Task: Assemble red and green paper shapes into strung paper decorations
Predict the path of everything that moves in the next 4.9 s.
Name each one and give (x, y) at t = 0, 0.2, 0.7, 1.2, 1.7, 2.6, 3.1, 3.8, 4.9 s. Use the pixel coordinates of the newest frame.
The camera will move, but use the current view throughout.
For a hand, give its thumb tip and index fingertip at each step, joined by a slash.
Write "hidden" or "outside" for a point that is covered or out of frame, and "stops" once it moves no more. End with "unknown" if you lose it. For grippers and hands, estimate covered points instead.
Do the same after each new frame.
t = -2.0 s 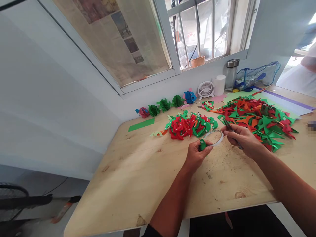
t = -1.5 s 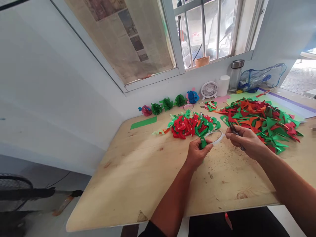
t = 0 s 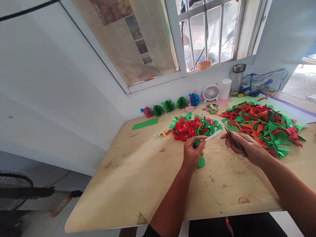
metal thread snips: (236, 143) (235, 145) (233, 144) (233, 143) (232, 143) (227, 141) (225, 140) (223, 141) (222, 140)
right hand: (230, 134)/(222, 139) (228, 136)/(222, 144) (227, 137)/(221, 144) (226, 136)/(223, 146) (225, 137)/(223, 144) (222, 137)/(220, 146) (220, 139)/(222, 146) (219, 140)/(219, 147) (217, 142)/(219, 147)

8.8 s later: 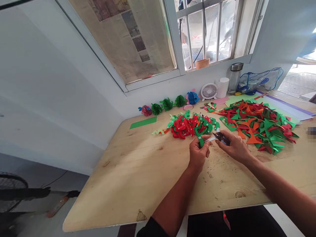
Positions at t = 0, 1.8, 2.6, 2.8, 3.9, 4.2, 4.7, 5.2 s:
thin white tape roll: (211, 138) (224, 136) stops
metal thread snips: (222, 138) (221, 142) (218, 145) (218, 145) (218, 146) (217, 145) (221, 141) (225, 144)
curved green paper cutout: (201, 141) (199, 141) (207, 145) (207, 145) (212, 144) (201, 143) (198, 141) (198, 140)
left hand: (212, 140)/(210, 138) (208, 142)/(208, 140) (212, 145)/(213, 145) (211, 144)/(212, 145) (211, 148)/(212, 146) (208, 142)/(209, 144) (209, 139)/(207, 142) (208, 140)/(207, 142)
right hand: (216, 141)/(217, 139) (222, 145)/(218, 141) (217, 146)/(214, 143) (216, 147)/(214, 144) (216, 148)/(215, 146) (217, 148)/(216, 147) (220, 143)/(221, 142) (217, 143)/(214, 144)

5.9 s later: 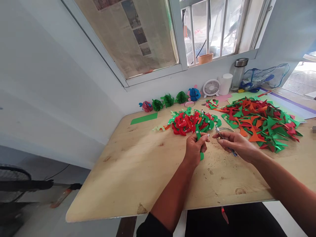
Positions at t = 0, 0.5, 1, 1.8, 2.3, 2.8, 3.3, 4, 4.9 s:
metal thread snips: (226, 142) (221, 138) (218, 140) (218, 146) (218, 145) (217, 143) (218, 144) (215, 142) (237, 142)
curved green paper cutout: (198, 136) (198, 136) (199, 137) (199, 137) (200, 138) (201, 139) (202, 139) (200, 138) (214, 132)
left hand: (208, 135)/(207, 138) (208, 135)/(205, 135) (211, 135)/(206, 136) (209, 137)/(204, 135) (210, 138)/(205, 135) (211, 139)/(206, 136) (212, 139)/(207, 137) (209, 140)/(204, 136) (221, 137)/(219, 132)
right hand: (217, 140)/(213, 140) (214, 142)/(216, 139) (211, 144)/(214, 141) (217, 139)/(216, 140) (215, 141)/(214, 142) (214, 140)/(214, 142) (214, 139)/(216, 142) (217, 138)/(217, 140) (232, 126)/(231, 128)

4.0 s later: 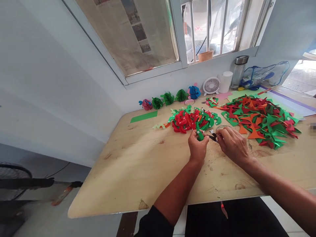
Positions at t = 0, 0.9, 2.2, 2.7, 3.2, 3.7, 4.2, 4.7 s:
metal thread snips: (215, 138) (244, 145) stops
curved green paper cutout: (200, 135) (214, 130) (207, 135) (205, 135) (211, 140) (213, 140) (216, 140) (216, 141)
left hand: (209, 137)/(205, 133) (221, 134)/(219, 130) (219, 135)/(217, 136) (217, 134)/(215, 135) (216, 143)/(217, 144) (218, 144)/(218, 146) (226, 145)/(221, 150) (224, 146)/(220, 148)
right hand: (217, 135)/(217, 137) (233, 122)/(231, 125) (218, 134)/(217, 134) (219, 134)/(218, 134) (226, 129)/(224, 130) (219, 135)/(218, 134) (219, 137)/(216, 132) (218, 139)/(216, 132)

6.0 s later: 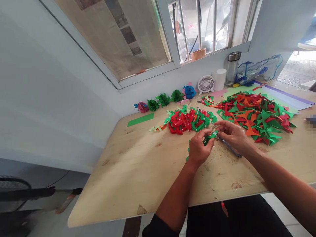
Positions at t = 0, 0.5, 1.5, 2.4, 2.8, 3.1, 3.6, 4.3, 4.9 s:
curved green paper cutout: (210, 137) (209, 141) (209, 142) (205, 140) stops
left hand: (214, 140)/(213, 132) (207, 134)/(209, 138) (213, 142)/(211, 143) (210, 135)/(209, 135) (208, 133)/(207, 135) (207, 132)/(207, 135) (205, 131)/(206, 137) stops
right hand: (216, 133)/(213, 125) (214, 137)/(210, 128) (214, 136)/(210, 128) (214, 137)/(207, 135) (213, 138)/(205, 134) (212, 138)/(204, 134) (211, 139)/(203, 135) (211, 136)/(204, 132) (214, 134)/(207, 129)

